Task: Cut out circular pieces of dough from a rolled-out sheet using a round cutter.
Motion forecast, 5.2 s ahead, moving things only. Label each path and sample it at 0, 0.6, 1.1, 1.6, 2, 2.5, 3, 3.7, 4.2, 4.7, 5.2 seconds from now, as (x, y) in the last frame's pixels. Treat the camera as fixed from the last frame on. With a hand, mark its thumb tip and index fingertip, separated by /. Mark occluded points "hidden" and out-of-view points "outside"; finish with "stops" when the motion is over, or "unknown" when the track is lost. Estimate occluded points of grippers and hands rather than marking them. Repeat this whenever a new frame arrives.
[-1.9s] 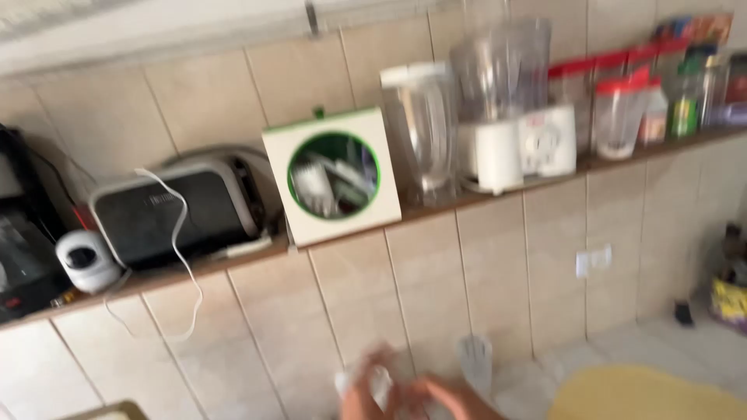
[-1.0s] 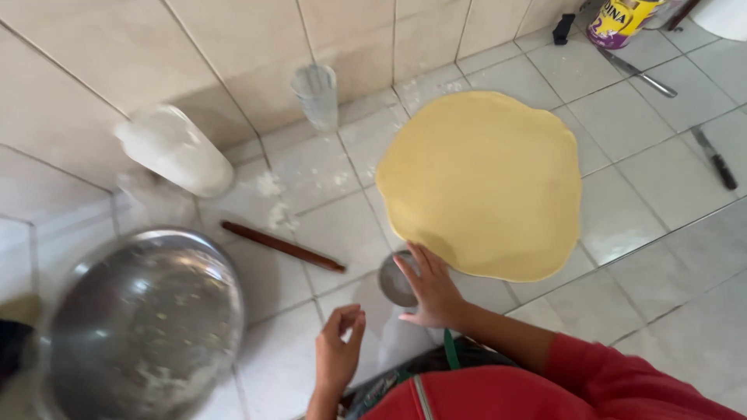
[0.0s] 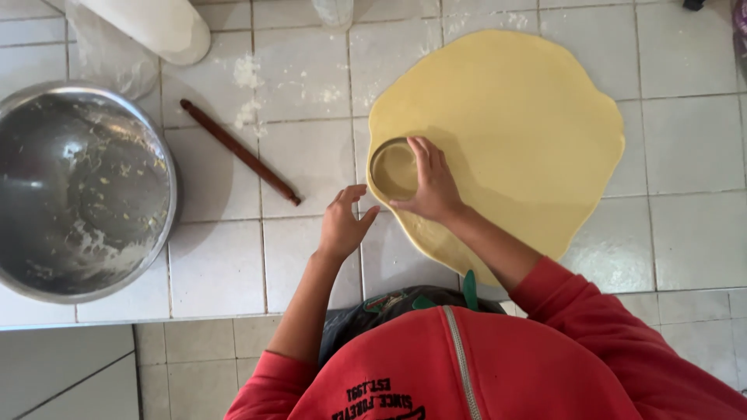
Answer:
round metal dough cutter: (398, 170) (401, 172) (401, 156) (404, 158) (390, 181) (395, 182) (395, 180) (414, 105) (406, 116) stops
left hand: (377, 208)/(363, 186) (369, 178)/(357, 159) (422, 175)/(429, 136) (425, 179)/(432, 134) (339, 187)/(336, 168) (334, 205)/(331, 198) (340, 201)/(339, 195) (341, 191)/(341, 186) (344, 191)/(343, 187) (343, 189)/(343, 185) (351, 184)/(350, 180)
right hand: (392, 198)/(411, 134) (392, 204)/(421, 134) (376, 197)/(372, 142) (383, 187)/(381, 138) (382, 207)/(359, 156) (385, 212)/(368, 167) (395, 211)/(363, 169) (415, 141)/(391, 75) (408, 153)/(381, 92) stops

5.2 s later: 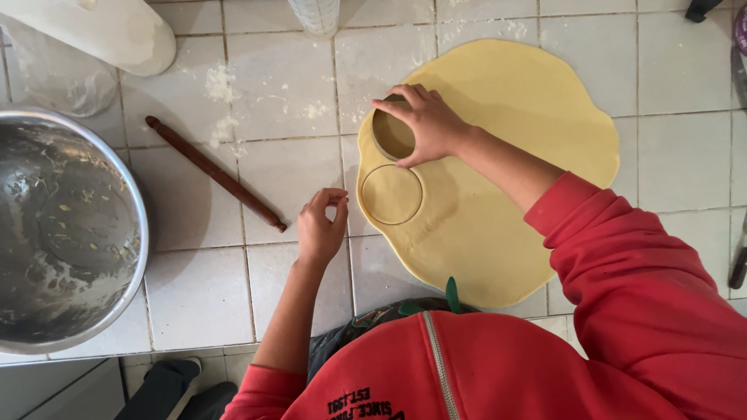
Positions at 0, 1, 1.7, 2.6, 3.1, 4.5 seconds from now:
round metal dough cutter: (400, 129) (398, 125) (395, 131) (394, 130) (395, 119) (448, 76)
left hand: (343, 199)/(342, 195) (370, 121)/(365, 101) (369, 128)/(359, 116) (368, 131)/(354, 123) (352, 131)/(334, 127) (408, 164)/(407, 156)
right hand: (401, 166)/(373, 102) (390, 160)/(369, 107) (396, 162)/(366, 116) (397, 163)/(365, 121) (395, 151)/(371, 95) (440, 113)/(430, 40)

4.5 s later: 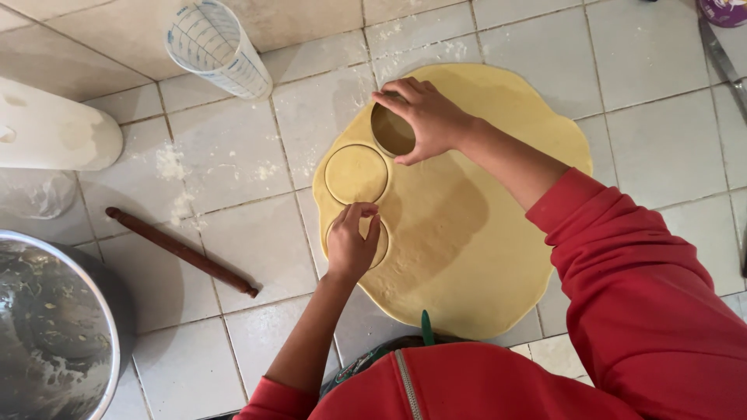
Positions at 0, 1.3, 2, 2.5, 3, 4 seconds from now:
left hand: (376, 217)/(372, 210) (343, 107)/(337, 85) (369, 200)/(360, 178) (372, 205)/(362, 185) (372, 205)/(364, 187) (377, 208)/(371, 192)
right hand: (400, 160)/(374, 96) (386, 153)/(378, 95) (396, 159)/(373, 103) (390, 159)/(371, 102) (391, 156)/(370, 100) (391, 152)/(370, 93)

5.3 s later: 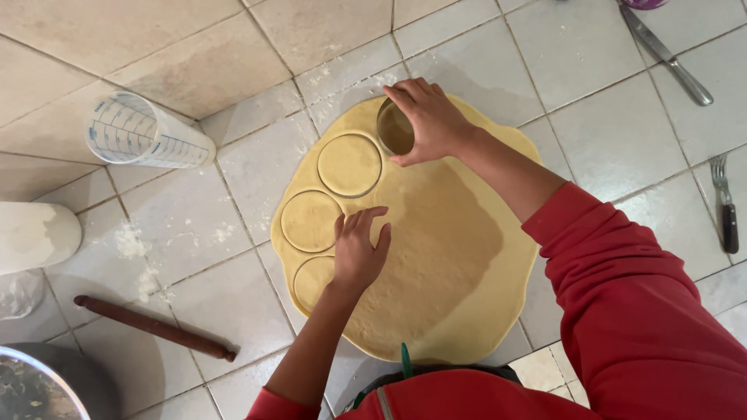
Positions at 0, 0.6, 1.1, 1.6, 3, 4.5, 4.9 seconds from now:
round metal dough cutter: (405, 126) (402, 128) (400, 133) (403, 124) (421, 156) (424, 149) (477, 181)
left hand: (386, 226)/(383, 210) (387, 227)/(384, 212) (368, 144)/(365, 124) (400, 100)/(383, 75) (409, 125)/(400, 104) (434, 185)/(390, 119) (482, 218)/(441, 158)
right hand: (395, 159)/(387, 88) (395, 160)/(386, 89) (396, 167)/(400, 73) (397, 166)/(395, 92) (413, 186)/(411, 115) (429, 188)/(434, 98) (476, 222)/(490, 135)

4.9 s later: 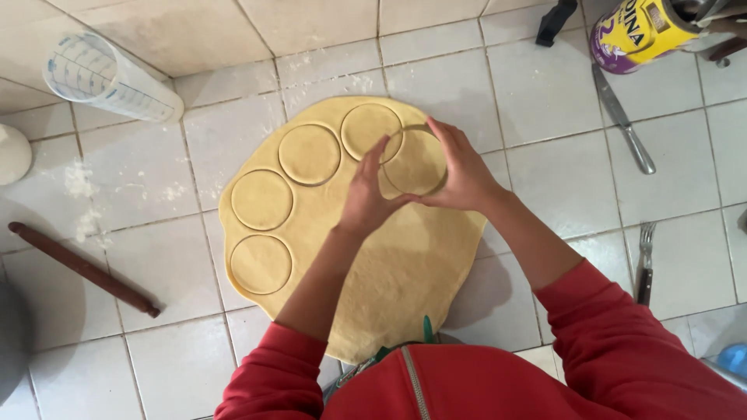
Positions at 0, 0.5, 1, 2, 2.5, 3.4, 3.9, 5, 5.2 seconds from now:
left hand: (417, 197)/(382, 133) (428, 199)/(400, 134) (427, 200)/(400, 136) (451, 171)/(450, 127) (446, 181)/(450, 132) (401, 161)/(416, 125) (402, 165)/(408, 129) (411, 156)/(414, 128) (405, 162)/(410, 129)
right hand: (410, 200)/(429, 116) (422, 201)/(448, 125) (422, 205)/(448, 128) (405, 156)/(411, 110) (415, 163)/(420, 116) (412, 193)/(425, 121) (417, 197)/(419, 125) (414, 188)/(424, 127) (415, 187)/(421, 124)

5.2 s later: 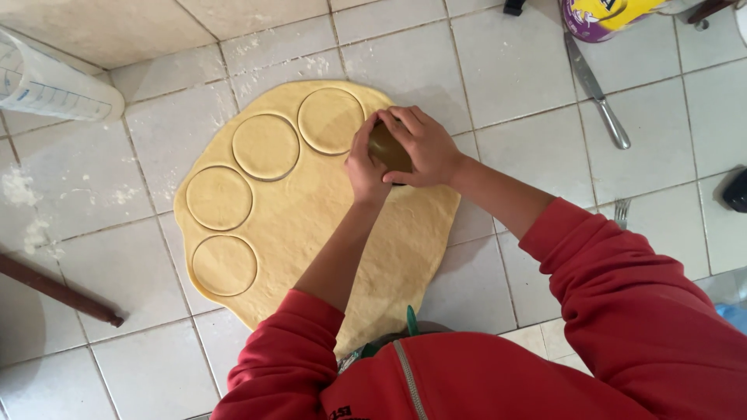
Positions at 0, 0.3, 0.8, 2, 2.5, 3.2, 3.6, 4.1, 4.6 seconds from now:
round metal dough cutter: (391, 148) (395, 145) (431, 204) (438, 223) (436, 221) (431, 239) (428, 233) stops
left hand: (371, 150)/(374, 114) (368, 148)/(375, 108) (397, 196)/(408, 168) (410, 215)/(409, 191) (443, 217)/(432, 182) (414, 214)/(411, 201) (414, 212)/(415, 206) (410, 213)/(410, 208) (406, 215)/(405, 211)
right hand: (379, 181)/(384, 111) (385, 187)/(389, 105) (431, 249)/(442, 163) (446, 267)/(444, 173) (417, 248)/(431, 168) (422, 261)/(421, 198) (421, 261)/(422, 195) (423, 265)/(415, 204) (427, 264)/(409, 204)

